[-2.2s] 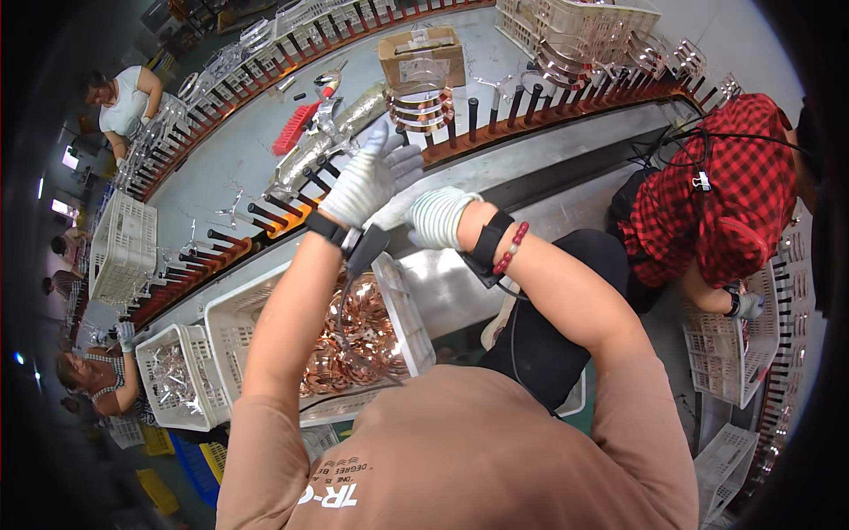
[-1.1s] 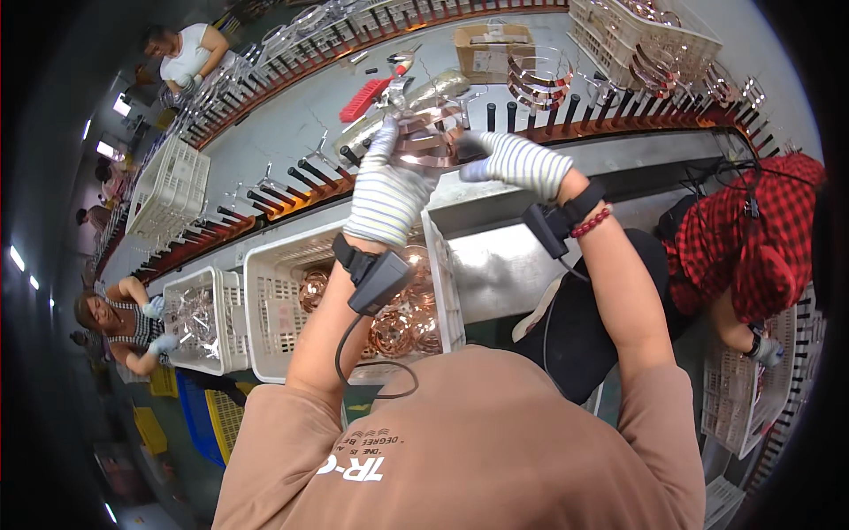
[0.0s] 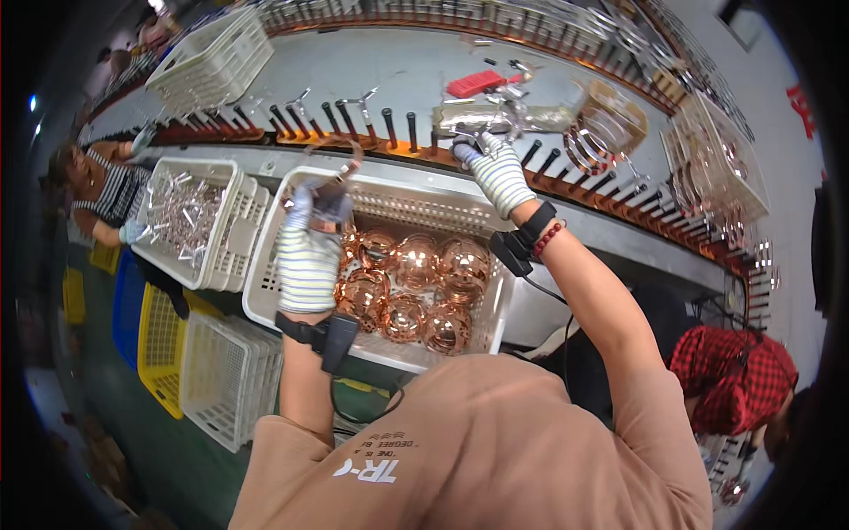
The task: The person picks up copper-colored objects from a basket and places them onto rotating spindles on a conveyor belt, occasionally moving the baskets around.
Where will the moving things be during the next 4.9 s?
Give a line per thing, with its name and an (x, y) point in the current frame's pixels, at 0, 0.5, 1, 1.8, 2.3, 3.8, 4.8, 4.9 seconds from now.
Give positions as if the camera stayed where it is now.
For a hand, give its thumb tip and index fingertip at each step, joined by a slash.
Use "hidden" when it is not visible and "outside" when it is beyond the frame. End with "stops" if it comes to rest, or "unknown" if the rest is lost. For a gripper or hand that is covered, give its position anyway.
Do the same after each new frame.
bunch of copper rings: (332, 185) (298, 262) (289, 232) hidden hidden hidden hidden hidden
bunch of copper rings: hidden hidden hidden (429, 105) (396, 72) (519, 105) (572, 110) (618, 108)
left hand: (296, 190)/(316, 183) (288, 253)/(306, 247) (289, 223)/(302, 212) (386, 115)/(392, 127) (376, 60)/(382, 52) (537, 78)/(531, 78) (578, 97)/(573, 93) (618, 90)/(622, 82)
right hand: (459, 149)/(461, 142) (334, 164)/(347, 169) (351, 200)/(332, 179) (760, 148)/(758, 149) (577, 219)/(565, 211) (501, 300)/(497, 297) (518, 301)/(509, 293) (522, 305)/(511, 295)

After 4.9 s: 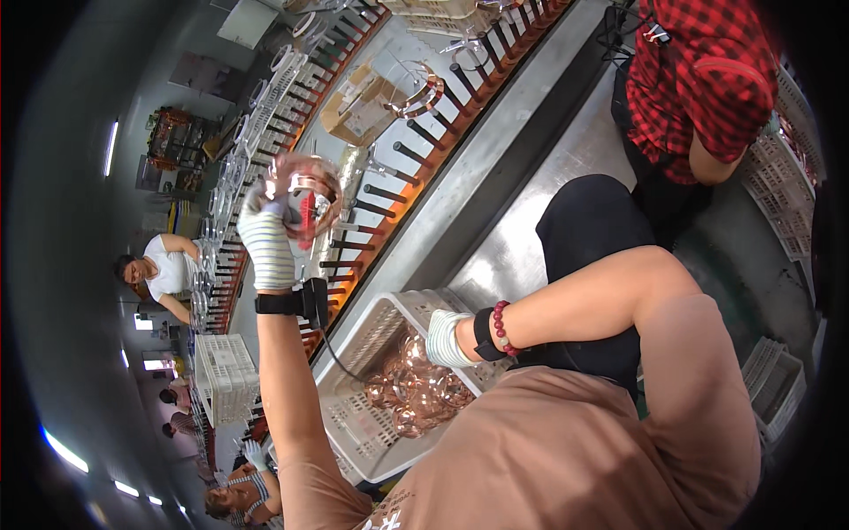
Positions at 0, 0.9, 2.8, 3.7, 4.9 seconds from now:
bunch of copper rings: (302, 196) (321, 197) hidden hidden hidden
bunch of copper rings: hidden hidden (455, 62) (433, 35) (503, 14)
left hand: (284, 195)/(280, 182) (297, 189)/(289, 171) (398, 440)/(393, 434) (395, 449)/(392, 443) (387, 446)/(386, 440)
right hand: (460, 352)/(450, 351) (438, 338)/(430, 335) (465, 67)/(460, 66) (436, 7)/(420, 15) outside

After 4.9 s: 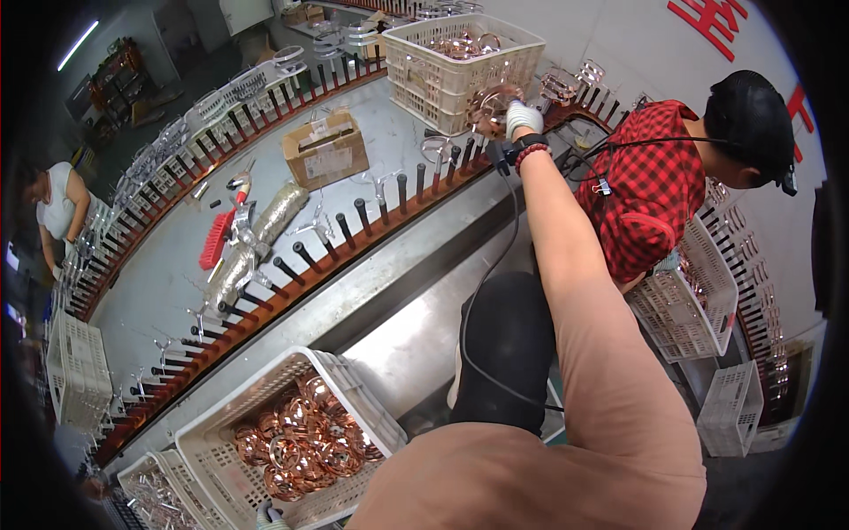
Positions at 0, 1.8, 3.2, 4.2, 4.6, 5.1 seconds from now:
bunch of copper rings: (494, 110) (399, 187) hidden hidden hidden hidden
left hand: (274, 513)/(271, 506) (282, 502)/(279, 499) (308, 467)/(304, 463) (329, 414)/(326, 403) (340, 414)/(335, 403) (334, 420)/(330, 407)
right hand: (511, 96)/(512, 104) (421, 164)/(377, 144) (357, 336)/(350, 324) (398, 431)/(376, 434) (392, 434)/(380, 436) (386, 436)/(378, 434)

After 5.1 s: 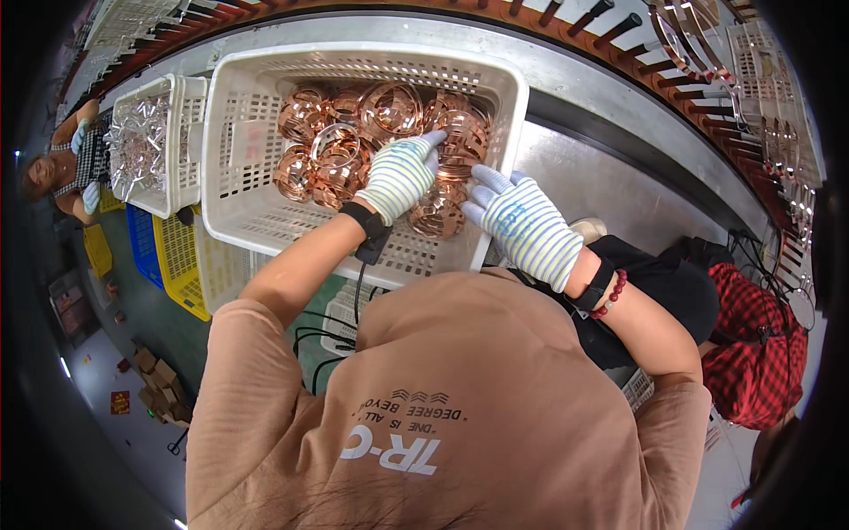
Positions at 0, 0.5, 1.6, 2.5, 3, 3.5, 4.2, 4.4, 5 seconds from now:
bunch of copper rings: hidden outside outside (696, 25) (716, 136) (704, 31) (717, 99) (640, 95) (342, 119)
left hand: (435, 152)/(440, 136) (521, 29)/(514, 11) outside (679, 21)/(676, 18) (736, 106)/(734, 101) (678, 3)/outside unknown
right hand: (490, 220)/(483, 210) (475, 209)/(472, 207) (442, 185)/(441, 182) (437, 176)/(433, 152) (448, 185)/(443, 174) (384, 178)/(392, 164) (455, 185)/(453, 178) (480, 193)/(473, 188) (492, 206)/(488, 201)

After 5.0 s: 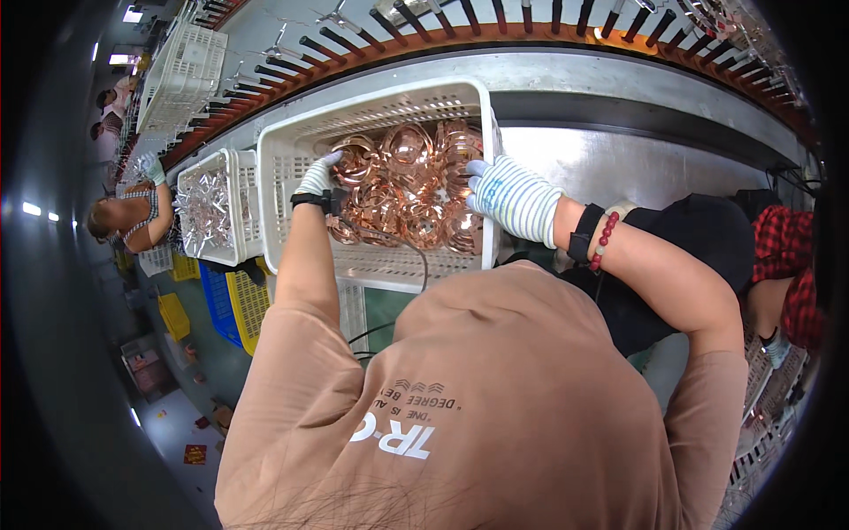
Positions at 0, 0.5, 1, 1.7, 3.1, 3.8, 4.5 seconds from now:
bunch of copper rings: hidden hidden outside outside (378, 90) (387, 98) (379, 97)
bunch of copper rings: hidden hidden hidden (748, 31) (748, 31) outside (688, 2)
left hand: (328, 161)/(335, 161) (354, 147)/(357, 141) (499, 3)/(503, 3) outside (365, 75)/(370, 65) (388, 86)/(373, 71) (375, 83)/(377, 70)
right hand: (479, 204)/(477, 201) (474, 199)/(476, 198) (480, 196)/(481, 194) (523, 186)/(519, 177) outside (614, 1)/outside (696, 1)/(695, 17)

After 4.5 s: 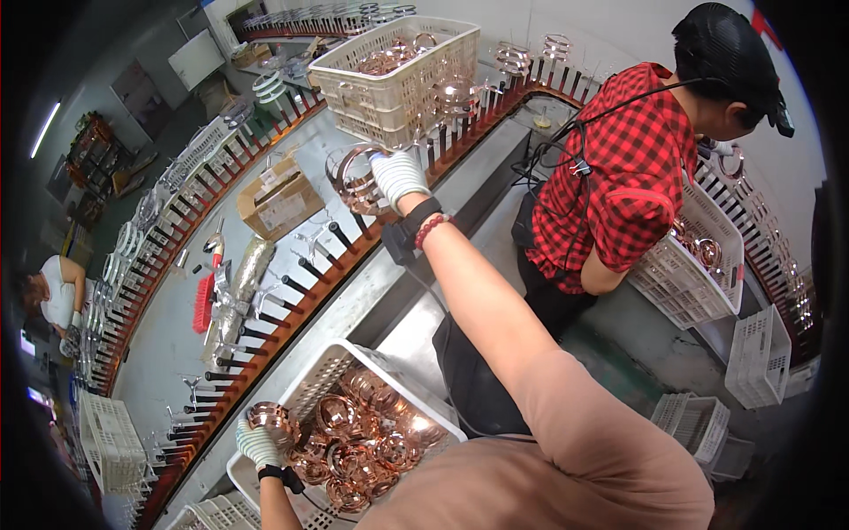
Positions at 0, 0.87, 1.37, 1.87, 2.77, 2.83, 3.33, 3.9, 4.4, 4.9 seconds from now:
bunch of copper rings: (271, 425) (273, 419) (306, 418) (289, 422) (271, 419) (268, 422) (246, 406) (271, 380) (267, 425) hidden
bunch of copper rings: (361, 179) (363, 175) (412, 161) (342, 218) (365, 169) (357, 171) (319, 172) (299, 360) (294, 428) hidden
left hand: (259, 420)/(253, 409) (256, 421)/(252, 406) (284, 425)/(278, 423) (271, 424)/(268, 424) (250, 412)/(248, 408) (249, 414)/(246, 406) (247, 393)/(231, 394) (251, 390)/(257, 382) (285, 400)/(287, 387) (314, 442)/(310, 425)
right hand: (374, 152)/(388, 161) (370, 139)/(366, 133) (441, 128)/(424, 139) (367, 205)/(368, 182) (373, 147)/(387, 148) (369, 147)/(384, 146) (310, 156)/(311, 150) (276, 350)/(265, 339) (260, 395)/(247, 384) (288, 398)/(288, 390)

